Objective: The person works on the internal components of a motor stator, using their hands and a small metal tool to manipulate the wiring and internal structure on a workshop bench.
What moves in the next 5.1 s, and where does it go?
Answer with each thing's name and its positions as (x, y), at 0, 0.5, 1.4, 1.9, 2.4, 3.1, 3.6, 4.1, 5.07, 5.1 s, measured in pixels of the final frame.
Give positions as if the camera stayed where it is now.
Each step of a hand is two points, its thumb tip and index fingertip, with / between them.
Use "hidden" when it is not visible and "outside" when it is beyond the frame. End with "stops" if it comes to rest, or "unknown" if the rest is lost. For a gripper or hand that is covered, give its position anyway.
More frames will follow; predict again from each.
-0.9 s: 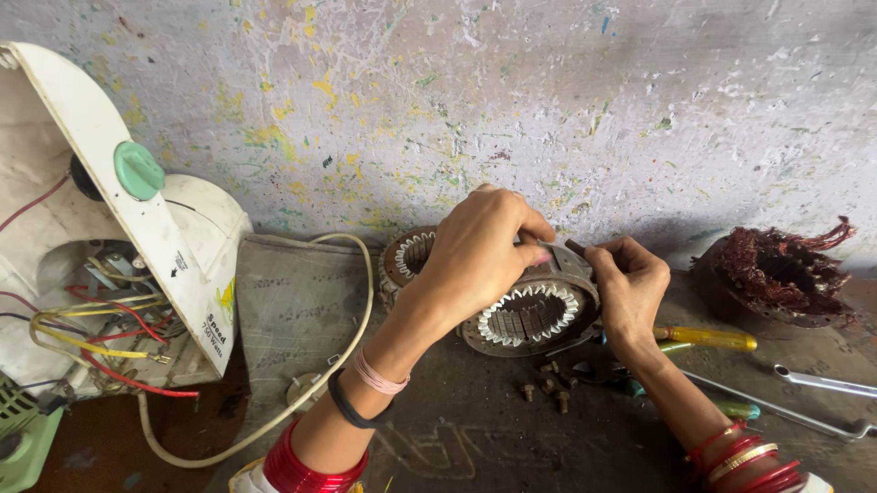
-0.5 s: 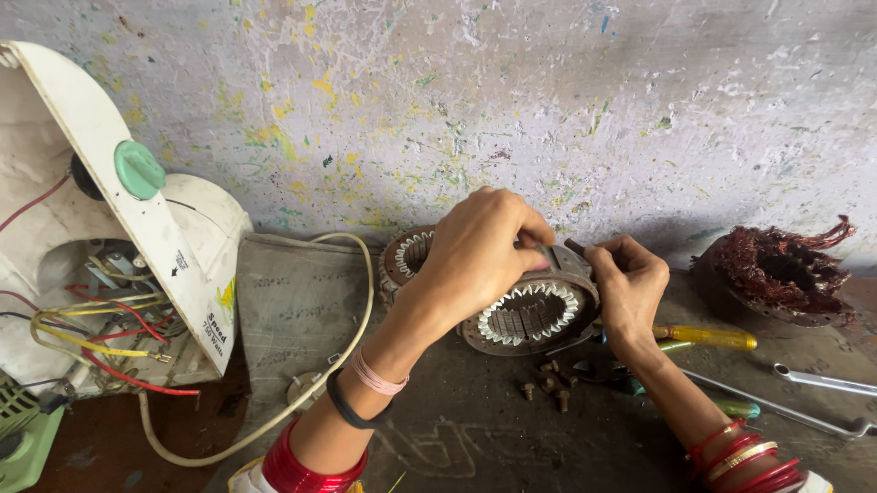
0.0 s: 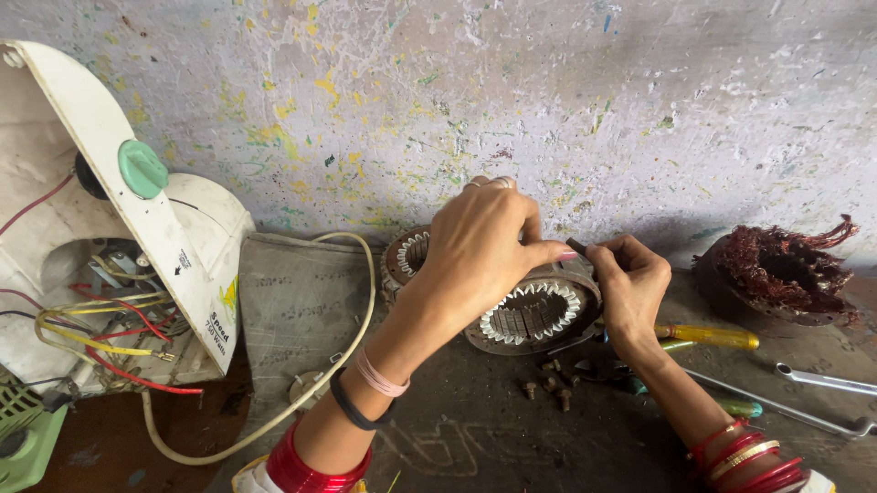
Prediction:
left hand: (562, 261)/(526, 252) (555, 258)/(516, 245) (559, 261)/(509, 258) (554, 264)/(510, 259) (559, 257)/(516, 254) (553, 258)/(534, 249) (553, 249)/(540, 238) (561, 263)/(521, 256) (553, 256)/(514, 253) (551, 257)/(513, 255)

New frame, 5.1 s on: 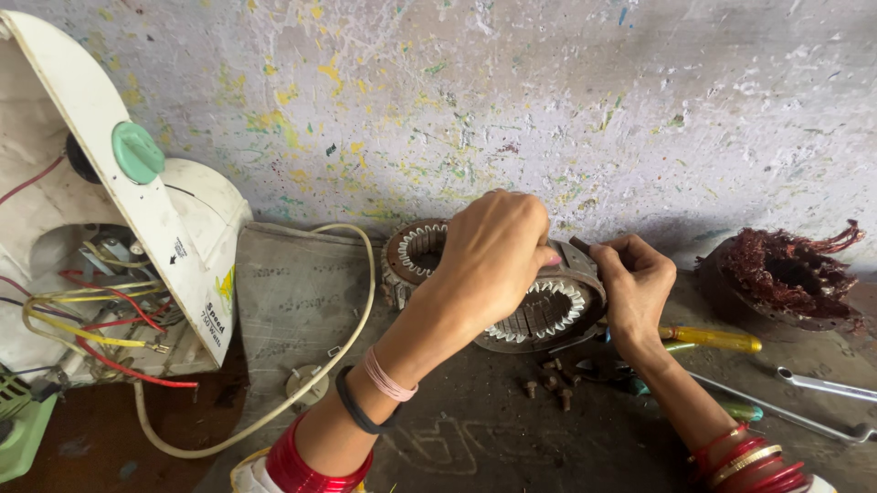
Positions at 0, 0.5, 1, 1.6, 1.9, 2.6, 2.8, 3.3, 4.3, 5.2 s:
small dark metal tool: (581, 246) (582, 246) (581, 245) (585, 249) (581, 245) (581, 246) (581, 245) (582, 245) (582, 245) (679, 266)
left hand: (561, 256)/(522, 253) (565, 256)/(540, 253) (560, 255)/(520, 252) (573, 246)/(523, 246) (565, 253)/(528, 252) (562, 217)/(512, 247) (565, 232)/(511, 250) (568, 251)/(534, 256) (552, 237)/(539, 228) (555, 289)/(539, 259)
right hand: (600, 248)/(595, 257) (600, 248)/(597, 256) (601, 247)/(596, 256) (601, 247)/(596, 255) (600, 247)/(596, 257) (601, 248)/(596, 257) (602, 248)/(596, 257) (602, 246)/(598, 257) (601, 247)/(596, 257) (700, 269)/(694, 262)

